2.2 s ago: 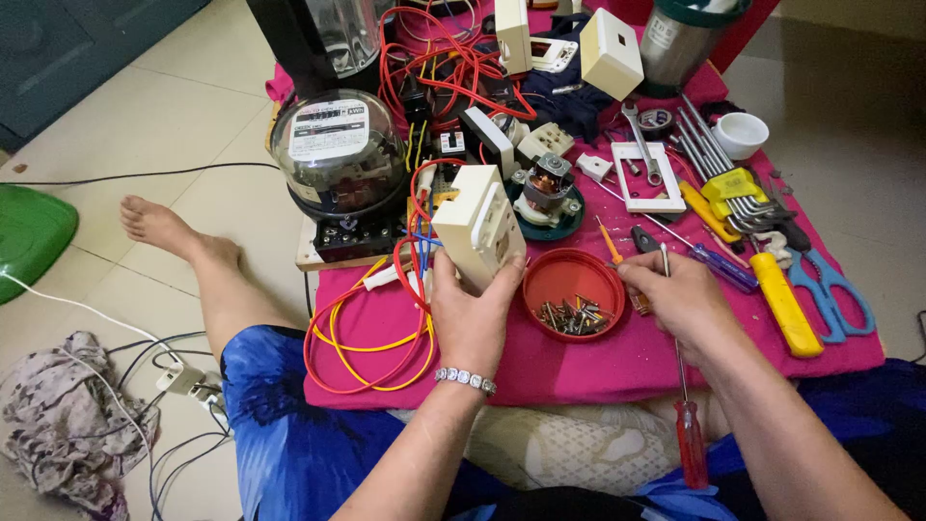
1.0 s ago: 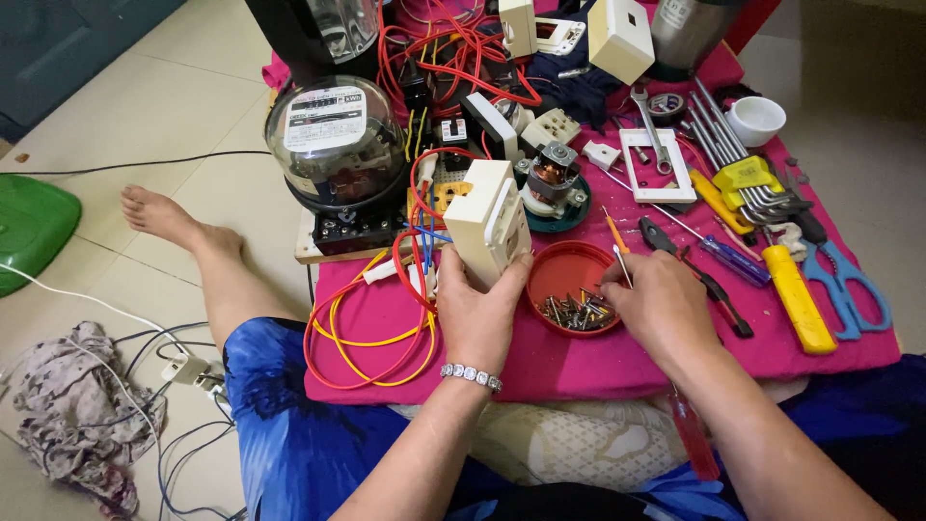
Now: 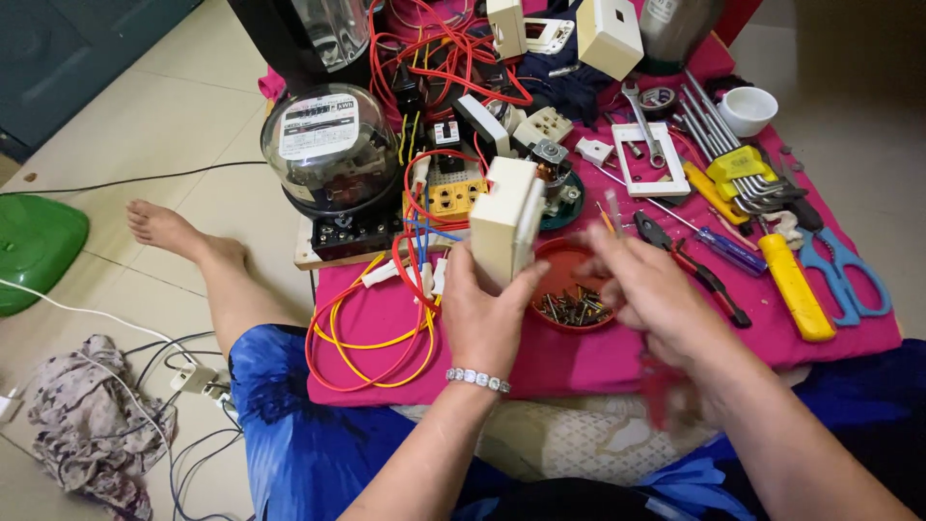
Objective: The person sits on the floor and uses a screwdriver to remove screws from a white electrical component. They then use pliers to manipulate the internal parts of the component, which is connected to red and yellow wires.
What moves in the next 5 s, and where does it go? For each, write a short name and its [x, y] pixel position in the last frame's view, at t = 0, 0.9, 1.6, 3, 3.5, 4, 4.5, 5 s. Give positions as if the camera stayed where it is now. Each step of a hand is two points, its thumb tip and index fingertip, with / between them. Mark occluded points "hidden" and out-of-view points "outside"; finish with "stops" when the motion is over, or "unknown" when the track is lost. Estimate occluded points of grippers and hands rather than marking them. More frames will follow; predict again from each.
cream plastic socket back box: [502, 220] [589, 216] [587, 212] [542, 252] [576, 201] [687, 190] [691, 136] [670, 155]
white socket faceplate with dark terminal block: [532, 220] [608, 265] [602, 260] [529, 296] [548, 293] [543, 295] [536, 292] [528, 293]
long red-handled screwdriver: [647, 347] [627, 365] [625, 363] [648, 349] [647, 336] [721, 320] [706, 261] [708, 267]
short yellow wire: hidden [507, 219] [517, 197] [539, 202] [533, 224] [516, 225] [506, 225] [503, 227]
left hand: [553, 268]/[496, 249] [584, 268]/[558, 246] [543, 254]/[483, 217] [513, 227]/[478, 213] [520, 230]/[496, 235] [504, 252]/[507, 252] [497, 251]/[497, 255] [505, 259]/[490, 249]
right hand: [596, 227]/[581, 243] [637, 224]/[575, 240] [658, 221]/[575, 213] [579, 275]/[583, 249] [613, 216]/[602, 226] [714, 208]/[707, 221] [681, 172]/[735, 157] [667, 185]/[674, 175]

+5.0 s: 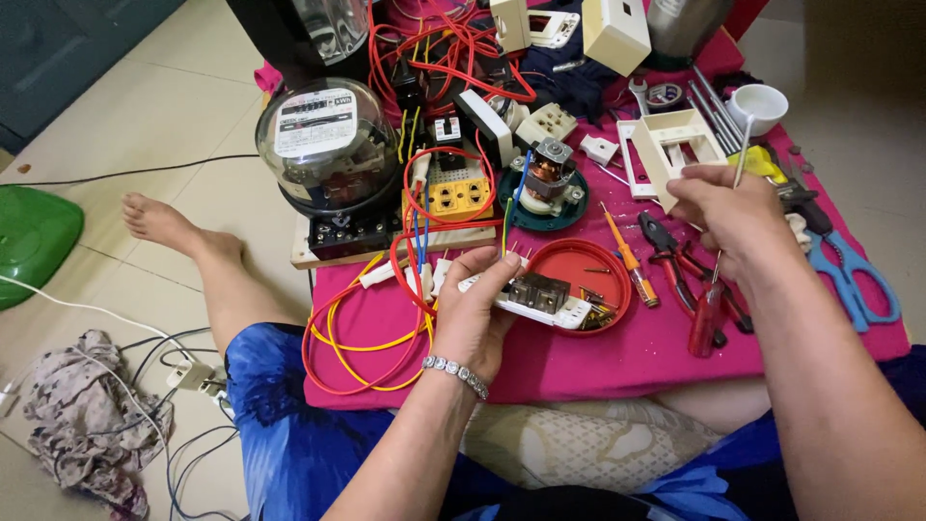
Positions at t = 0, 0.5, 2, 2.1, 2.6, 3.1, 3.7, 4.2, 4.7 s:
white socket faceplate with dark terminal block: [531, 297] [509, 296] [498, 264] [498, 264] [509, 253] [509, 257] [524, 262] stops
long red-handled screwdriver: [716, 272] [705, 287] [647, 343] [648, 341] [661, 324] [706, 303] [666, 233] [699, 283] [699, 283]
small orange tester screwdriver: [629, 260] [629, 260] [629, 260] [629, 260] [629, 260] [629, 260] [629, 260] [637, 272] [592, 317]
short yellow wire: [506, 229] [490, 232] [487, 223] [483, 221] [474, 211] [476, 216] [476, 228] [482, 233] [484, 234]
left hand: [507, 262]/[492, 251] [493, 257]/[472, 244] [465, 243]/[472, 234] [463, 243]/[470, 232] [485, 257]/[450, 223] [483, 258]/[472, 248] [492, 268]/[480, 245] [483, 263]/[491, 249] [491, 254]/[496, 257]
right hand: [675, 187]/[682, 177] [687, 199]/[697, 173] [611, 285]/[596, 268] [616, 280]/[599, 264] [636, 279]/[623, 260] [693, 273]/[694, 246] [671, 247]/[669, 236] [638, 270]/[640, 260] [622, 298]/[589, 271]

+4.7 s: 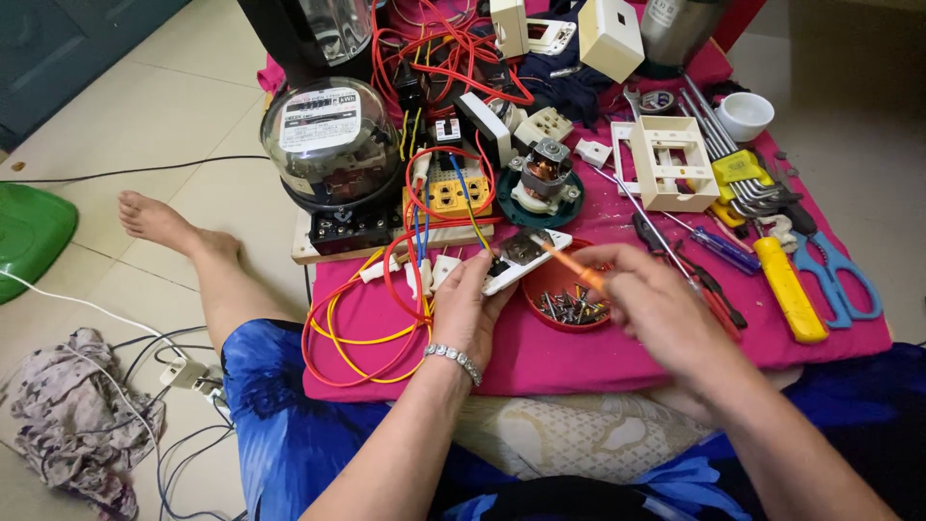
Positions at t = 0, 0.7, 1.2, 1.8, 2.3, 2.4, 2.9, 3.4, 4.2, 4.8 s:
small orange tester screwdriver: [582, 272] [549, 298] [544, 302] [548, 304] [545, 309] [550, 314] stops
short yellow wire: [479, 232] [471, 227] [475, 229] [490, 228] [493, 232] [493, 233] [501, 243] [502, 241] hidden hidden
left hand: [486, 250]/[491, 255] [486, 259]/[498, 254] [486, 262]/[501, 260] [493, 263]/[505, 263] [494, 267]/[502, 264] [496, 268]/[503, 263] [509, 274]/[511, 267] [505, 273]/[511, 266] [509, 276]/[509, 268] [512, 279]/[511, 271]
right hand: [613, 290]/[581, 266] [560, 310]/[541, 285] [555, 314]/[535, 290] [555, 320]/[546, 298] [559, 318]/[540, 306] [559, 314]/[532, 309] [563, 321]/[543, 310] [575, 317]/[536, 313] [560, 325]/[540, 314] [566, 333]/[548, 309]

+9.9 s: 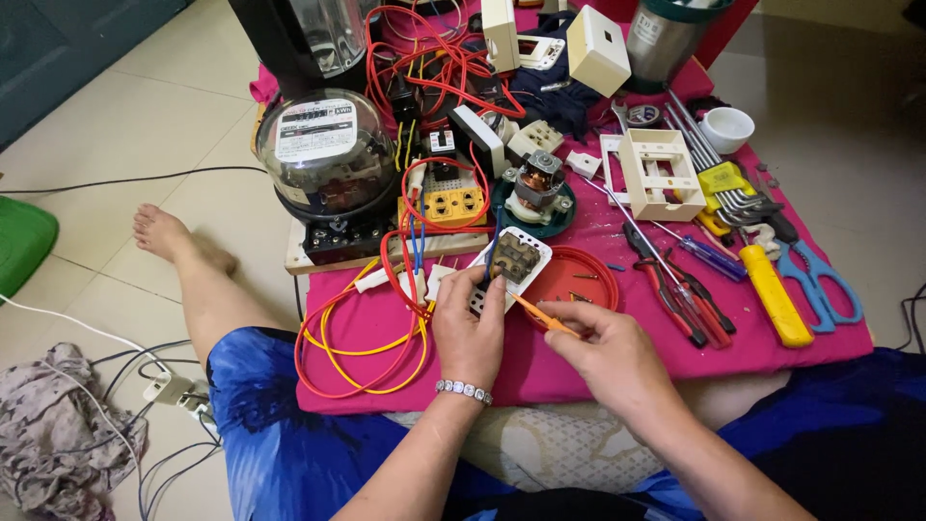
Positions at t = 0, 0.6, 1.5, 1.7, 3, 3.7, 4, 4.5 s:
small orange tester screwdriver: [553, 324] [547, 325] [564, 316] [579, 292] [567, 244] [744, 264] [739, 265] [562, 319]
short yellow wire: hidden hidden hidden hidden [519, 263] [714, 258] [706, 281] [706, 281]
left hand: [499, 283]/[496, 272] [496, 283]/[495, 270] [479, 279]/[494, 268] [492, 282]/[492, 268] [497, 283]/[499, 275] [493, 285]/[495, 276] [489, 282]/[495, 277] [476, 277]/[495, 271]
right hand: [548, 342]/[541, 310] [559, 332]/[542, 316] [554, 337]/[548, 308] [556, 310]/[551, 302] [527, 261]/[524, 243] [727, 274]/[748, 262] [723, 276]/[746, 260] [568, 339]/[552, 310]

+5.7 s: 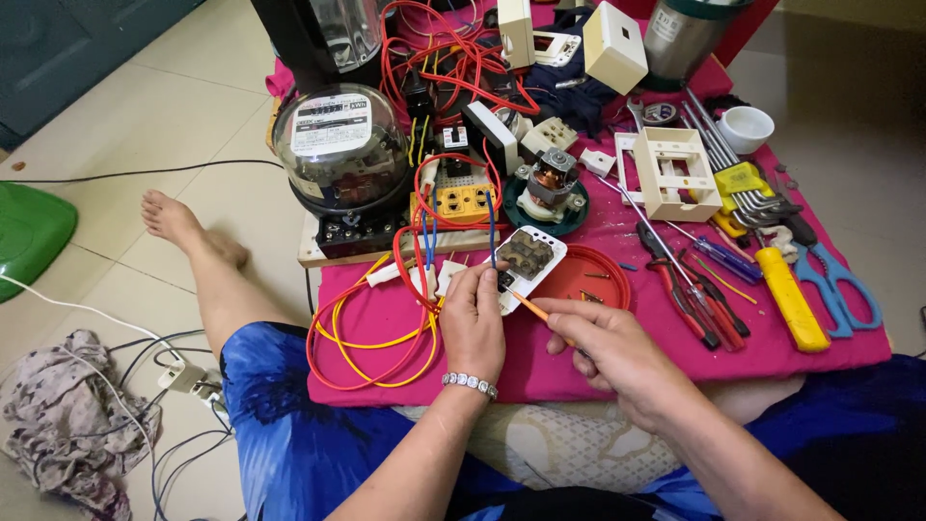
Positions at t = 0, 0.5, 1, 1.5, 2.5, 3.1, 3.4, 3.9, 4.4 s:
right hand: [557, 319]/[537, 308] [570, 316]/[542, 316] [553, 307]/[540, 299] [550, 333]/[537, 305] [561, 324]/[547, 310] [553, 328]/[544, 308] [562, 334]/[553, 319] stops

